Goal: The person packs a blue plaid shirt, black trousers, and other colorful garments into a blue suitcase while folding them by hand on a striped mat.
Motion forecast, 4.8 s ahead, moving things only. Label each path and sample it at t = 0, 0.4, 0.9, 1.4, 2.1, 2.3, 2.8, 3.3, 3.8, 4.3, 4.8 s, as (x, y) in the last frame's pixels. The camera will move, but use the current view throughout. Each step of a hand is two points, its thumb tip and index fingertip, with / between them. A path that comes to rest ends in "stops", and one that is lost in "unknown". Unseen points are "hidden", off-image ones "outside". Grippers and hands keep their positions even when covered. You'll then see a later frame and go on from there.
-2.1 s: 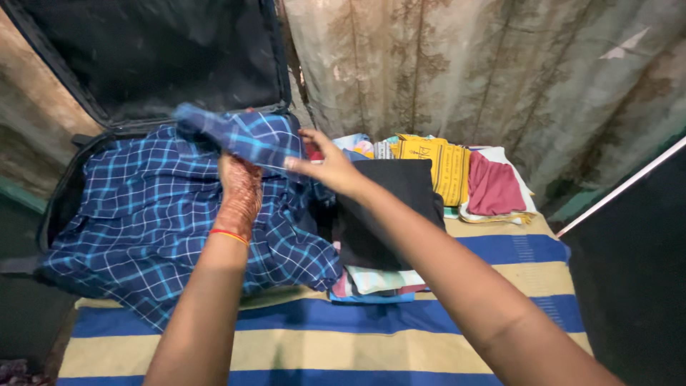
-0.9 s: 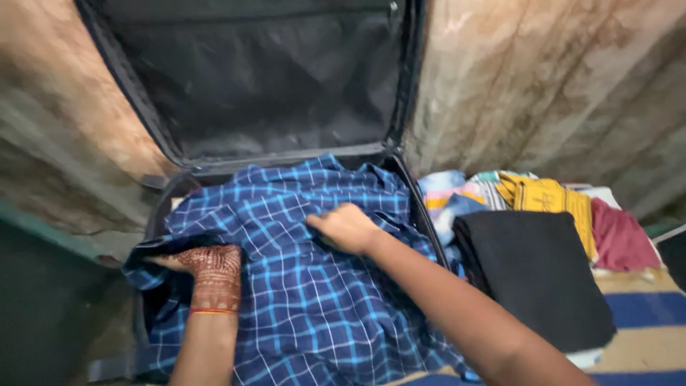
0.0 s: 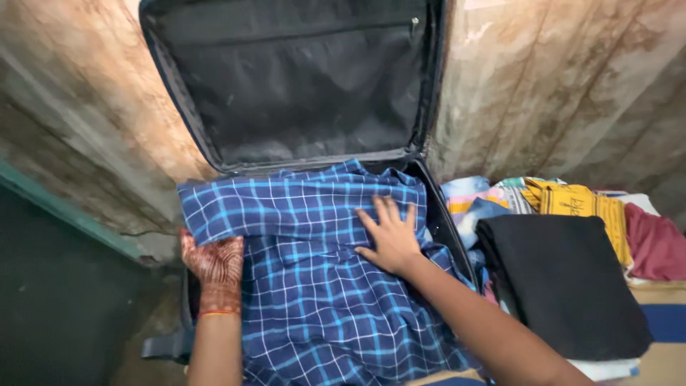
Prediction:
blue plaid shirt: (327, 273) (335, 270) (335, 275) (327, 265) (343, 265) (344, 261) (340, 258) (337, 262) (338, 272) (338, 262) (334, 226)
left hand: (186, 229)/(202, 205) (202, 242)/(211, 232) (260, 227)/(216, 218) (270, 225)/(254, 200) (250, 225)/(225, 202) (271, 215)/(245, 176) (260, 219)/(250, 193) (253, 216)/(247, 200) (250, 218)/(235, 183) (233, 199)/(234, 175) (219, 147)/(207, 138)
right hand: (357, 250)/(357, 206) (422, 240)/(399, 211) (305, 195)/(320, 168) (344, 212)/(354, 185) (389, 207)/(399, 179) (375, 207)/(380, 156) (387, 212)/(389, 190) (399, 217)/(387, 195) (390, 199)/(383, 189) (394, 179)/(372, 138) (392, 123)/(380, 104)

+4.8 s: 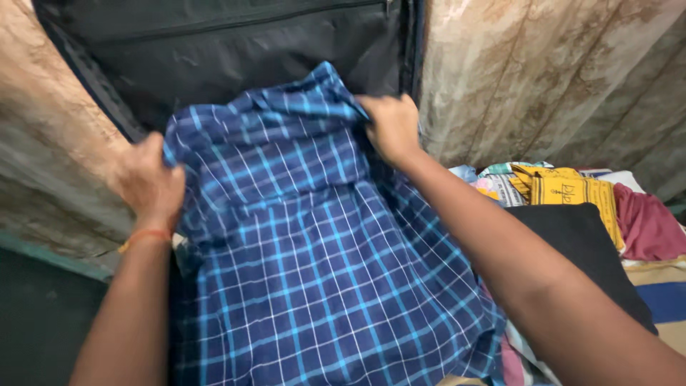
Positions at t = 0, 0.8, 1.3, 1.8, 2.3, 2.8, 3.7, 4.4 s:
blue plaid shirt: (316, 241) (328, 337) (324, 336) (335, 348) (335, 322) (335, 336) (322, 330) (314, 277)
left hand: (179, 164)/(164, 156) (208, 352)/(211, 341) (268, 346)/(254, 314) outside (326, 379)/(324, 325) outside/(298, 310) (241, 296)/(221, 261) (172, 187)/(147, 180)
right hand: (370, 124)/(355, 104) (428, 289)/(400, 262) (385, 285)/(390, 250) (461, 364)/(455, 352) (361, 368)/(327, 330) (363, 351)/(356, 313) (374, 273)/(372, 227) (359, 163)/(362, 140)

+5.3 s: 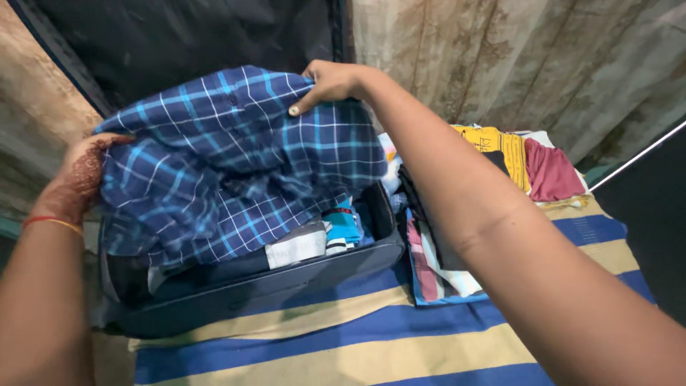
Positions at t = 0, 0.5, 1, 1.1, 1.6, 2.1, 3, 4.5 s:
blue plaid shirt: (236, 161) (255, 217) (254, 207) (273, 204) (259, 216) (264, 216) (273, 219) (203, 81)
left hand: (126, 140)/(137, 144) (184, 181)/(182, 186) (212, 173)/(194, 155) (226, 182)/(209, 162) (229, 249)/(192, 229) (235, 243)/(198, 225) (269, 196)/(255, 169) (141, 68)/(134, 67)
right hand: (293, 114)/(299, 106) (312, 168)/(315, 142) (258, 165)/(257, 145) (233, 190)/(231, 172) (320, 213)/(325, 177) (306, 210)/(340, 221) (287, 226)/(288, 240) (231, 42)/(237, 26)

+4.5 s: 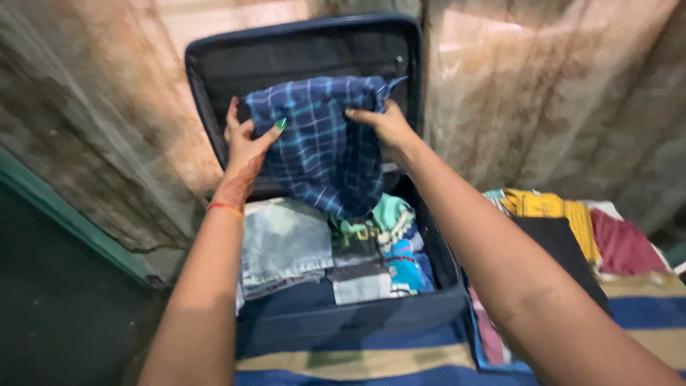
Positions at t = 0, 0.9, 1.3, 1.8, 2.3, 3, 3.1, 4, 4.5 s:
blue plaid shirt: (322, 139) (335, 239) (326, 119) (336, 228) (338, 231) (329, 223) (333, 226) (336, 229) (340, 212)
left hand: (282, 128)/(274, 126) (304, 232)/(298, 228) (277, 127)/(274, 126) (298, 250)/(298, 268) (304, 206)/(291, 221) (310, 194)/(302, 173) (308, 198)/(300, 181) (312, 212)/(311, 219) (309, 204)/(321, 209)
right hand: (351, 115)/(353, 104) (364, 233)/(364, 223) (356, 107)/(362, 87) (373, 251)/(384, 249) (388, 204)/(383, 221) (323, 201)/(321, 175) (327, 204)/(325, 181) (361, 212)/(378, 217) (370, 193)/(369, 201)

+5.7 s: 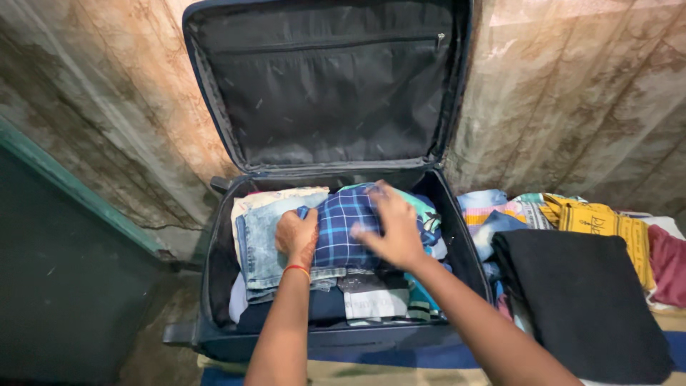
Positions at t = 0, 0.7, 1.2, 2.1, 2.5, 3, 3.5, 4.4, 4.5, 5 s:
blue plaid shirt: (352, 227) (360, 235) (356, 223) (410, 220) (406, 222) (403, 219) (395, 210) (409, 222) stops
left hand: (315, 209)/(301, 216) (347, 225)/(340, 201) (328, 260)/(345, 218) (397, 201)/(382, 193) (388, 215)/(377, 201) (417, 226)/(404, 203) (405, 228)/(397, 204) (417, 248)/(405, 217) (423, 259)/(408, 226) (417, 290)/(393, 271)
right hand: (358, 232)/(376, 192) (391, 239)/(391, 218) (356, 267)/(367, 217) (424, 205)/(425, 201) (409, 207)/(420, 175) (402, 211)/(401, 187) (398, 206)/(399, 189) (419, 278)/(422, 243) (423, 281)/(426, 243) (435, 303)/(442, 277)

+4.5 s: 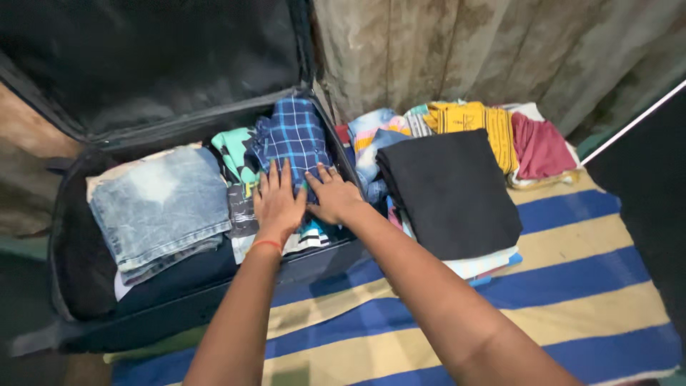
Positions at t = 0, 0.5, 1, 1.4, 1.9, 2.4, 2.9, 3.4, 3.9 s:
folded black trousers: (450, 193) (450, 193) (450, 193) (450, 193) (450, 193) (457, 192) (454, 178) (440, 175) (439, 194)
left hand: (305, 187)/(284, 158) (298, 219)/(276, 207) (302, 223)/(276, 208) (306, 221)/(278, 207) (463, 207)/(443, 172) (478, 205)/(405, 195) (438, 183)/(415, 177) (408, 162)/(400, 154) (458, 221)/(436, 216)
right hand: (310, 209)/(309, 171) (317, 226)/(324, 200) (314, 228)/(329, 220) (325, 236)/(334, 227) (460, 188)/(478, 143) (472, 185)/(508, 143) (479, 136)/(495, 108) (469, 137)/(479, 110) (465, 185)/(472, 166)

